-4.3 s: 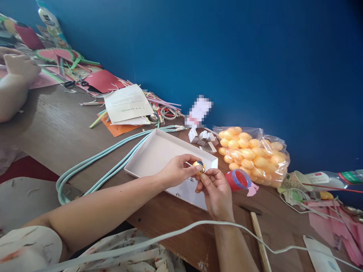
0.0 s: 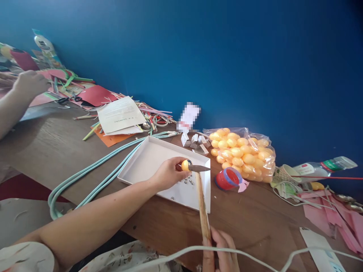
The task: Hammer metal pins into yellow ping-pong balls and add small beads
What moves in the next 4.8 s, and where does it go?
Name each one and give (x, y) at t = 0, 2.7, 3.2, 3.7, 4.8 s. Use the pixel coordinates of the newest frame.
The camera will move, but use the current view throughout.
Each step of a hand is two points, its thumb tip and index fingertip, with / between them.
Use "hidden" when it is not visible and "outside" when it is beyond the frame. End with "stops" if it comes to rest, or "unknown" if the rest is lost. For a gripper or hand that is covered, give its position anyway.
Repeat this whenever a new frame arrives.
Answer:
small wooden-handled hammer: (203, 208) hidden (251, 234) stops
left hand: (192, 173)/(191, 164) (195, 169)/(193, 157) (195, 168)/(193, 158) (193, 165)/(190, 157) (191, 164)/(189, 157)

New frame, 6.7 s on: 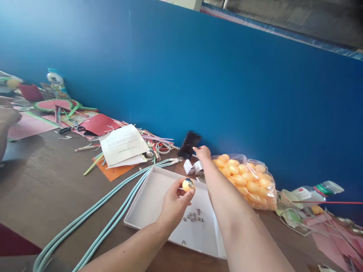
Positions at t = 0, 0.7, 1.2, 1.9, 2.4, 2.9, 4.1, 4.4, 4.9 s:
yellow ping-pong ball with metal studs: (188, 185) (189, 187) (189, 187) (189, 187) (189, 188) (191, 189) (193, 192) (194, 196) (195, 196)
left hand: (195, 189)/(190, 181) (195, 191)/(191, 182) (195, 192)/(192, 183) (195, 192)/(191, 183) (197, 193)/(192, 182) (198, 194)/(192, 183) (200, 199)/(195, 189) (202, 203)/(197, 191) (204, 204)/(198, 193)

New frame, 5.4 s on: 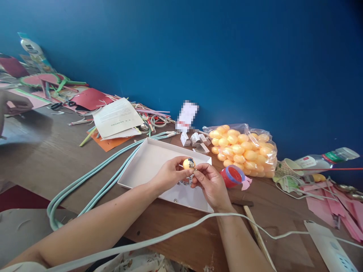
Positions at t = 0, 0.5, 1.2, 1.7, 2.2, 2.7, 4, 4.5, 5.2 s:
left hand: (197, 170)/(193, 161) (195, 169)/(196, 161) (194, 163)/(197, 164) (194, 164)/(196, 165) (195, 165)/(197, 165) (195, 166)/(196, 167) (198, 167)/(199, 169) (197, 169)/(198, 173) (195, 166)/(198, 173)

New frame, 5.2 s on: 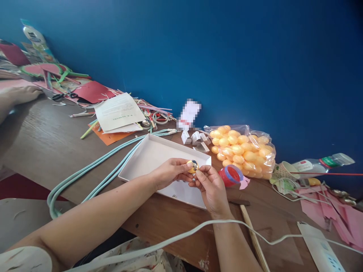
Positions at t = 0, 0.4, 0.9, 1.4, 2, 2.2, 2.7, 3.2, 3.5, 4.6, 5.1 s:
yellow ping-pong ball with metal studs: (192, 166) (193, 168) (193, 169) (194, 169) (194, 168) (192, 168) (187, 161) (185, 160) (186, 159) (190, 163) (187, 162)
small wooden-handled hammer: (251, 230) (251, 230) (251, 230) (251, 230) (251, 230) (251, 230) (251, 230) (251, 230) (251, 230) (209, 212) (201, 202)
left hand: (196, 163)/(198, 170) (197, 167)/(200, 173) (198, 168)/(200, 174) (196, 166)/(200, 174) (197, 166)/(200, 173) (198, 168)/(198, 172) (190, 154)/(191, 163) (186, 152)/(189, 161) (186, 151)/(189, 161) (190, 156)/(192, 164) (190, 155)/(191, 164)
right hand: (198, 171)/(200, 171) (197, 172)/(202, 173) (197, 172)/(201, 173) (201, 172)/(203, 173) (200, 172)/(202, 172) (199, 172)/(201, 172) (202, 169)/(201, 168) (212, 174)/(208, 170) (253, 215)/(255, 209) (211, 225)/(200, 219) (203, 220)/(200, 206)

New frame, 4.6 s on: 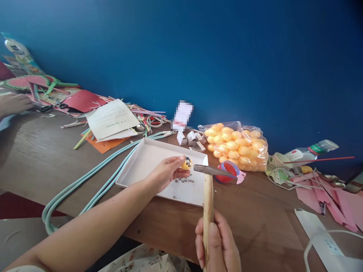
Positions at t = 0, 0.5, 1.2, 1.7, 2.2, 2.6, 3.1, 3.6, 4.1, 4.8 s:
small wooden-handled hammer: (208, 209) (199, 201) (205, 200) (200, 200) (202, 201) (200, 200) (235, 218) (257, 219) stops
right hand: (211, 222)/(200, 218) (203, 218)/(199, 205) (206, 216)/(201, 205) (204, 215)/(198, 205) (205, 215)/(199, 205) (203, 214)/(197, 204) (238, 238)/(240, 224) (263, 235)/(264, 225) (201, 176)/(196, 174) (193, 171)/(194, 173)

